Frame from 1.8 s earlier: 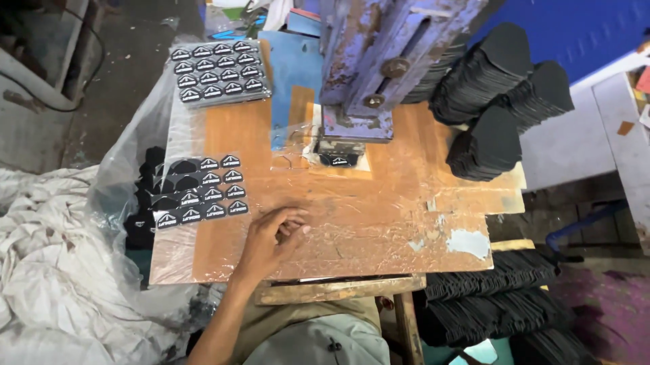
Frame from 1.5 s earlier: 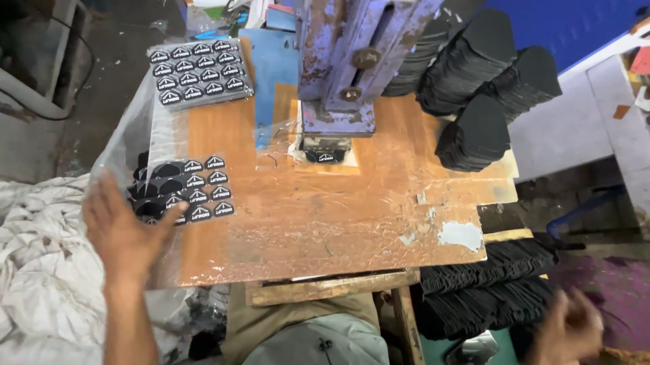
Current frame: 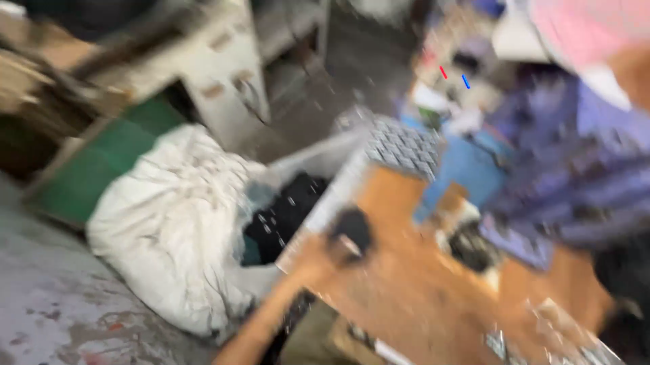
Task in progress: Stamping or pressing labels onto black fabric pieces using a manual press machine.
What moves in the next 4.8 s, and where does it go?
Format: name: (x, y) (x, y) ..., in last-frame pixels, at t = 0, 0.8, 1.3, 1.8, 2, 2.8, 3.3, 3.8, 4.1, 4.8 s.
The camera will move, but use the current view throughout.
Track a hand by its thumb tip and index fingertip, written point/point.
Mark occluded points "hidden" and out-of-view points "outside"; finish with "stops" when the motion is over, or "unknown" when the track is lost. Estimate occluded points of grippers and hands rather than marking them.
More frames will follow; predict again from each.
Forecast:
clear sheet with many logo labels: outside outside outside outside outside outside (431, 276) (468, 260) (471, 263) (476, 264)
nearly empty clear label sheet: (473, 269) (473, 269) (373, 248) (349, 208) stops
black fabric piece: (469, 251) (469, 251) (386, 264) (360, 210) stops
black fabric piece: outside outside outside (457, 275) (464, 259) (460, 264) (461, 263) (462, 265) (461, 267) (467, 266)
left hand: (355, 247)/(351, 247) (440, 265)/(446, 240) (345, 268)/(366, 253) (405, 281)/(413, 234) (435, 280)/(449, 247) (435, 285)/(447, 255) (420, 288)/(438, 263) (435, 286)/(445, 255) stops

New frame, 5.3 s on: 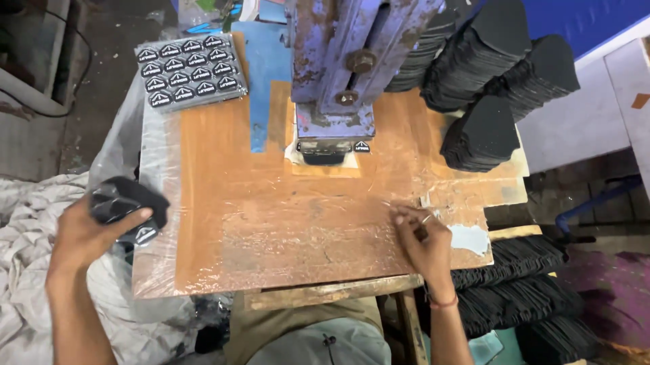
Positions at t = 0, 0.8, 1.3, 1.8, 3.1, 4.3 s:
clear sheet with many logo labels: (340, 146) (340, 146) (340, 146) (340, 146) (340, 146) (337, 132)
nearly empty clear label sheet: (127, 215) (279, 234) (308, 324) (426, 203) (433, 196) (433, 196)
black fabric piece: (129, 206) (286, 221) (295, 206) (286, 215) (280, 209) (368, 224)
black fabric piece: (323, 157) (323, 157) (323, 157) (323, 157) (323, 157) (322, 142)
left hand: (147, 211)/(128, 194) (287, 178)/(288, 182) (303, 195)/(293, 200) (293, 235)/(287, 194) (284, 195)/(278, 184) (323, 144)/(309, 109)
right hand: (397, 217)/(396, 209) (296, 212)/(293, 202) (330, 337)/(330, 330) (439, 206)/(453, 190) (296, 222)/(297, 214) (379, 233)/(384, 217)

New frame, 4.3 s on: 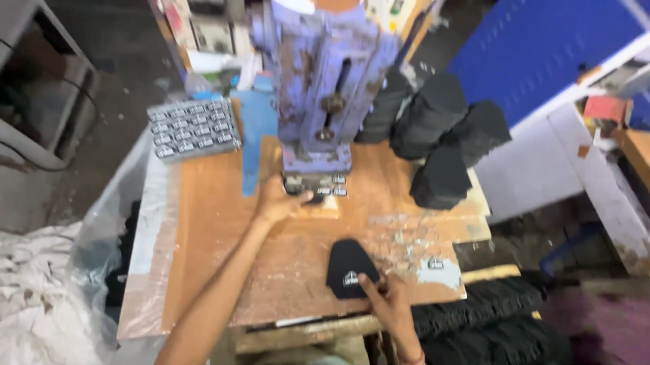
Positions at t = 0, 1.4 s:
clear sheet with many logo labels: (323, 187) (200, 330)
black fabric piece: (351, 269) (333, 235)
black fabric piece: (310, 195) (225, 240)
left hand: (311, 196)/(299, 167) (234, 260)/(211, 242)
right hand: (362, 279)/(367, 264) (228, 322)/(230, 318)

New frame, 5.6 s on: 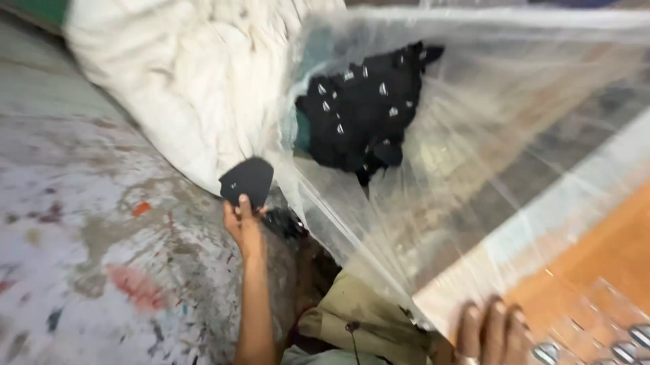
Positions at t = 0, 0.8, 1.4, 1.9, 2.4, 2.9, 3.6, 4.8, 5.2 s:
black fabric piece: hidden (649, 356) outside (628, 354) (625, 288) (620, 255) (620, 243) (627, 245) (628, 251)
black fabric piece: (247, 182) outside outside outside outside stops
left hand: (244, 196)/(239, 188) (550, 303)/(544, 239) (599, 255)/(596, 226) (632, 280)/(643, 213) (610, 285)/(599, 251) (612, 250)/(609, 203) (617, 213)/(638, 177) (607, 224)/(638, 178) (619, 226)/(649, 181)
right hand: (465, 325)/(481, 307) outside/(593, 357) outside (618, 358)/outside (639, 307)/(637, 277) (647, 260)/(643, 247) (632, 253)/(622, 258) outside outside

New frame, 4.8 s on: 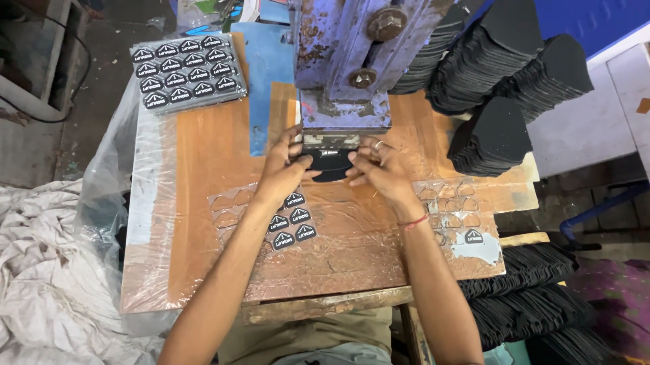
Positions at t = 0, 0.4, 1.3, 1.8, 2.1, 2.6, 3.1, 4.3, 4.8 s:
clear sheet with many logo labels: (266, 219) (266, 219) (266, 219) (266, 219) (266, 219) (266, 219) (266, 219) (253, 223) (239, 252)
left hand: (308, 157)/(302, 124) (310, 154)/(304, 122) (309, 153)/(301, 123) (310, 155)/(300, 123) (311, 158)/(301, 123) (314, 160)/(279, 111) (268, 191)/(249, 165) (239, 232)/(220, 233) (253, 238)/(218, 208)
right hand: (352, 156)/(353, 143) (353, 154)/(351, 147) (355, 154)/(352, 148) (354, 155)/(351, 151) (353, 155)/(350, 149) (365, 162)/(361, 149) (377, 234)/(376, 234) (388, 264)/(389, 257) (419, 284)/(413, 273)

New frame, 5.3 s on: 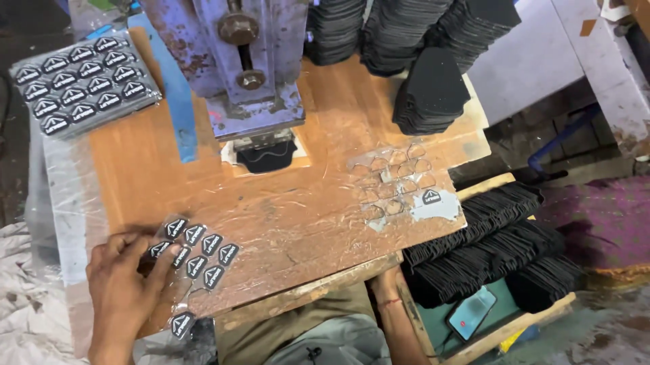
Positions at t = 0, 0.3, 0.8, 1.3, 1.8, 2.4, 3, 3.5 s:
clear sheet with many logo labels: (183, 266) (233, 282) (406, 192) (384, 196) stops
black fabric piece: (266, 153) (266, 153) (266, 153) (223, 187) (219, 228) (231, 235) (238, 257) (227, 355)
black fabric piece: (268, 166) (268, 166) (268, 166) (235, 210) hidden hidden (234, 231) (233, 242)
left hand: (176, 254)/(157, 244) (209, 278)/(208, 264) (241, 167)/(206, 132) (241, 203)/(222, 163) (234, 239)/(232, 226) (242, 241)/(239, 230) (236, 228)/(245, 232) (229, 232)/(236, 228)
right hand: (387, 247)/(378, 239) (452, 253)/(441, 251) (427, 198)/(428, 195) (435, 206)/(457, 193) (255, 220)/(251, 204) (264, 242)/(269, 219) (267, 241)/(256, 237) (257, 338)/(253, 325)

